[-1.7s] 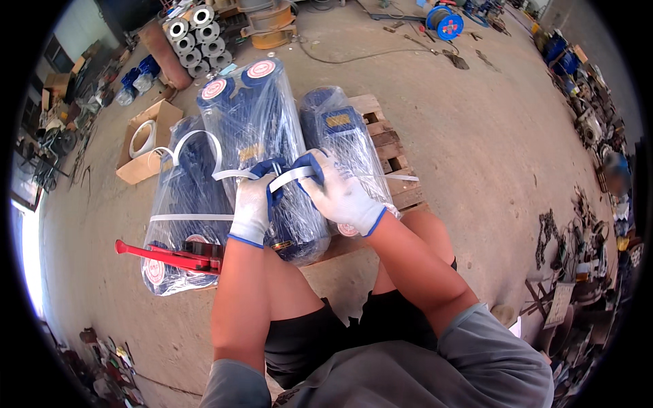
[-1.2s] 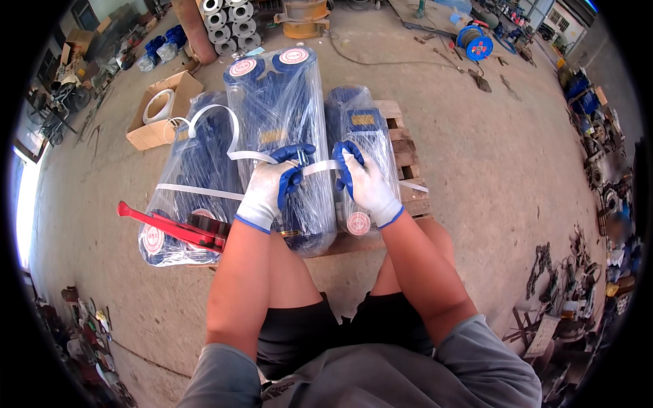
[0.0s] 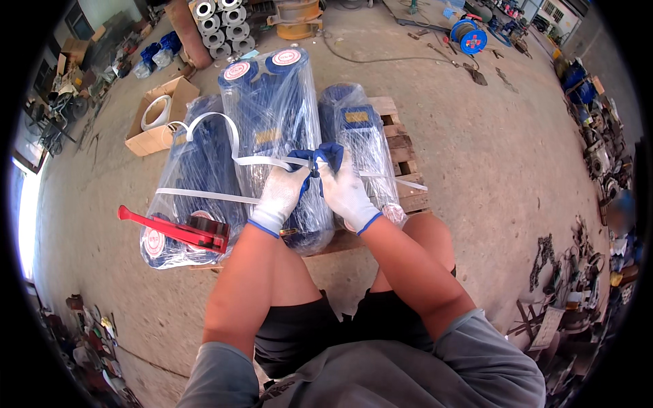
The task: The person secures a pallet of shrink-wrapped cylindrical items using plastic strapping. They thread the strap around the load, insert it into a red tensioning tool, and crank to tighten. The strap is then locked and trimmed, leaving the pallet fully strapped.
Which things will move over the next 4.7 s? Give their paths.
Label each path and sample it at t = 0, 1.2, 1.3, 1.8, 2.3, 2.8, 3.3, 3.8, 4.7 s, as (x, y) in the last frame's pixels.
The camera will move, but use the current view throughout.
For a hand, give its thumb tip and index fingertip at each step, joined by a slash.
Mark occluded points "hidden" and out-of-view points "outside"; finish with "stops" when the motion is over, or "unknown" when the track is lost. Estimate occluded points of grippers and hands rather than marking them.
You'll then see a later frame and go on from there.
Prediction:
white plastic strap: (278, 162) (282, 167) (282, 168) (286, 166) (286, 170) (286, 177) (292, 174) (292, 183) (290, 180)
small metal strap buckle: (312, 165) hidden hidden (328, 178) (328, 179) (318, 190) hidden hidden hidden
left hand: (312, 166)/(312, 163) (313, 184)/(313, 178) (321, 184)/(319, 178) (320, 180)/(323, 175) (321, 188)/(323, 179) (317, 193)/(319, 183) (324, 190)/(321, 181) (324, 189)/(322, 183) (323, 189)/(329, 170)
right hand: (319, 161)/(326, 151) (322, 191)/(323, 175) (325, 186)/(326, 177) (343, 181)/(333, 177) (343, 179)/(332, 182) (324, 206)/(322, 200) (326, 201)/(315, 205) (329, 201)/(321, 207) (335, 186)/(340, 182)

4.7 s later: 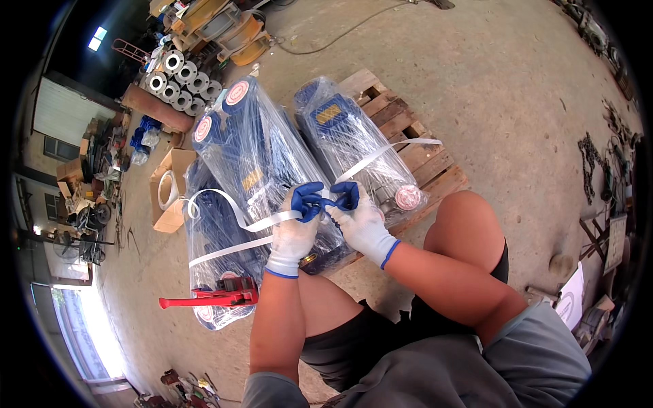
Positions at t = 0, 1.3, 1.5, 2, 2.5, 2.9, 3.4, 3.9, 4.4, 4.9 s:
white plastic strap: (284, 216) (337, 190) (341, 192) (304, 200) (293, 194) (298, 142) (323, 128) (271, 136) (310, 187) (272, 211)
left hand: (321, 208)/(318, 188) (315, 220)/(322, 204) (322, 220)/(328, 206) (344, 200)/(344, 193) (335, 197)/(328, 185) (328, 119)/(350, 120) (354, 107)/(370, 105) (300, 103)/(321, 102) (142, 210)/(132, 215) (355, 172)/(338, 169)
right hand: (329, 202)/(334, 193) (353, 159)/(341, 161) (359, 160)/(348, 158) (354, 211)/(341, 177) (355, 199)/(355, 173) (355, 163)/(353, 158) (361, 185)/(356, 177) (349, 174)/(343, 178) (353, 183)/(360, 183) (339, 194)/(343, 182)

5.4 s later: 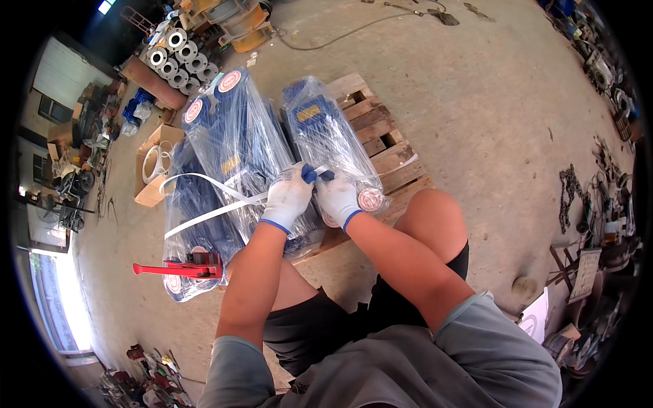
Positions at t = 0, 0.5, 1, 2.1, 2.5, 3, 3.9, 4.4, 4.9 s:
white plastic strap: (257, 199) (247, 209) (249, 205) (253, 206) (254, 202) (265, 201) (281, 200) (278, 205) (273, 204)
small metal strap buckle: hidden (313, 187) (314, 182) (320, 178) hidden hidden hidden (348, 177) (348, 178)
left hand: (312, 177)/(304, 164) (309, 183)/(306, 187) (312, 192)/(317, 184) (313, 186)/(315, 175) (322, 190)/(321, 174) (328, 189)/(326, 169) (347, 189)/(342, 173) (344, 188)/(341, 177) (344, 191)/(336, 174)
right hand: (317, 180)/(327, 176) (329, 187)/(329, 179) (337, 169)/(330, 165) (329, 180)/(335, 172) (330, 176)/(329, 177) (332, 171)/(326, 171) (350, 176)/(342, 173) (353, 188)/(355, 170) (355, 185)/(347, 168)

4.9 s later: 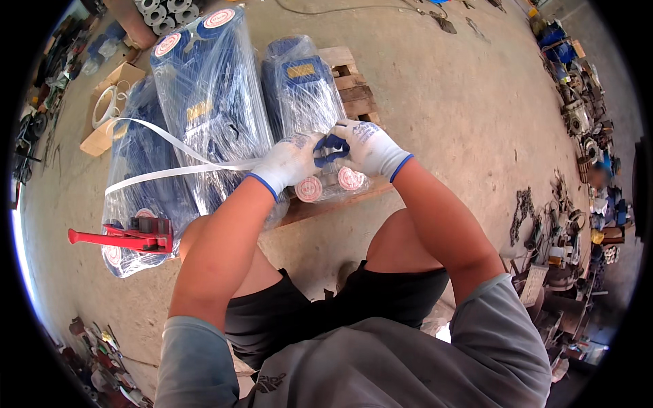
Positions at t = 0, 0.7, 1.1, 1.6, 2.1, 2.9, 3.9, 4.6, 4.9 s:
white plastic strap: (240, 165) (246, 164) (239, 166) (236, 168) (238, 168) (220, 177) (298, 158) (214, 161) (214, 161)
left hand: (325, 164)/(318, 143) (331, 156)/(320, 145) (318, 161)/(310, 145) (310, 157)/(307, 150) (316, 152)/(311, 144) (307, 155)/(295, 143) (278, 168)/(269, 159) (194, 204)/(196, 188) (131, 197)/(148, 163)
right hand: (339, 159)/(334, 139) (344, 160)/(339, 141) (345, 170)/(328, 157) (341, 170)/(324, 159) (337, 157)/(331, 141) (345, 137)/(336, 159) (303, 171)/(292, 168) (309, 299)/(297, 291) (275, 321)/(269, 311)

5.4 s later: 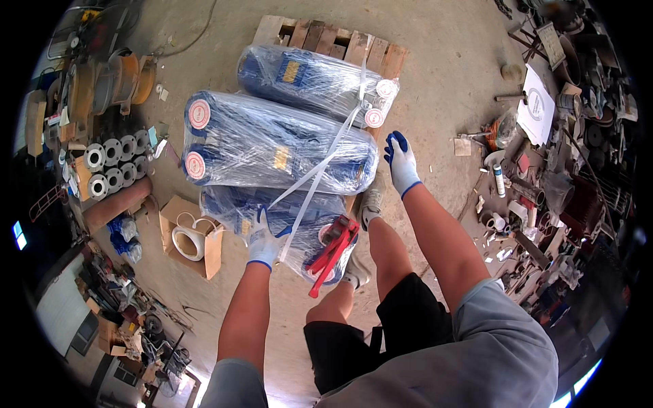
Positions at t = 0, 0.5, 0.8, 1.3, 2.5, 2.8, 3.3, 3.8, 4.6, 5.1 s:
white plastic strap: (324, 163) (332, 148) (325, 169) (337, 170) (336, 144) (325, 170) (331, 163) (329, 143) (339, 138) (324, 149)
left hand: (288, 232)/(260, 207) (305, 223)/(291, 206) (308, 239)/(299, 231) (321, 212)/(317, 207) (335, 157)/(321, 147) (337, 146)/(330, 143) (346, 140)/(326, 131) (345, 103)/(332, 116) (331, 146)/(335, 162) (312, 182)/(314, 184)
right hand: (390, 139)/(389, 134) (338, 133)/(335, 131) (337, 146)/(335, 145) (356, 127)/(352, 125) (332, 158)/(332, 156) (331, 164)/(329, 158) (330, 161)/(326, 163) (334, 126)/(334, 129) (335, 122)/(335, 123) (335, 126)/(333, 129)

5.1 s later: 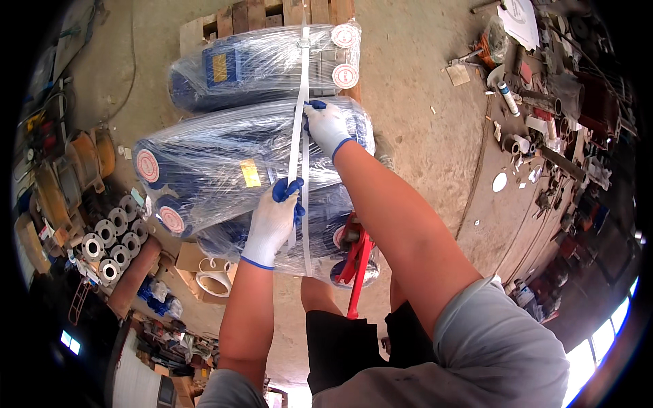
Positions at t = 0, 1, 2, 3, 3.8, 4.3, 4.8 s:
white plastic strap: (297, 143) (301, 147) (296, 133) (311, 171) (321, 165) (364, 204) (384, 209)
left hand: (299, 190)/(303, 190) (309, 110)/(300, 122) (290, 108)/(310, 90) (310, 55)/(314, 58) (242, 273)/(236, 261) (325, 243)/(330, 239) (337, 229)/(341, 228)
right hand: (303, 107)/(302, 111) (309, 137)/(304, 140) (302, 114)/(304, 106) (312, 101)/(316, 102) (314, 99)/(323, 104) (352, 57)/(348, 64) (343, 53)/(347, 49)

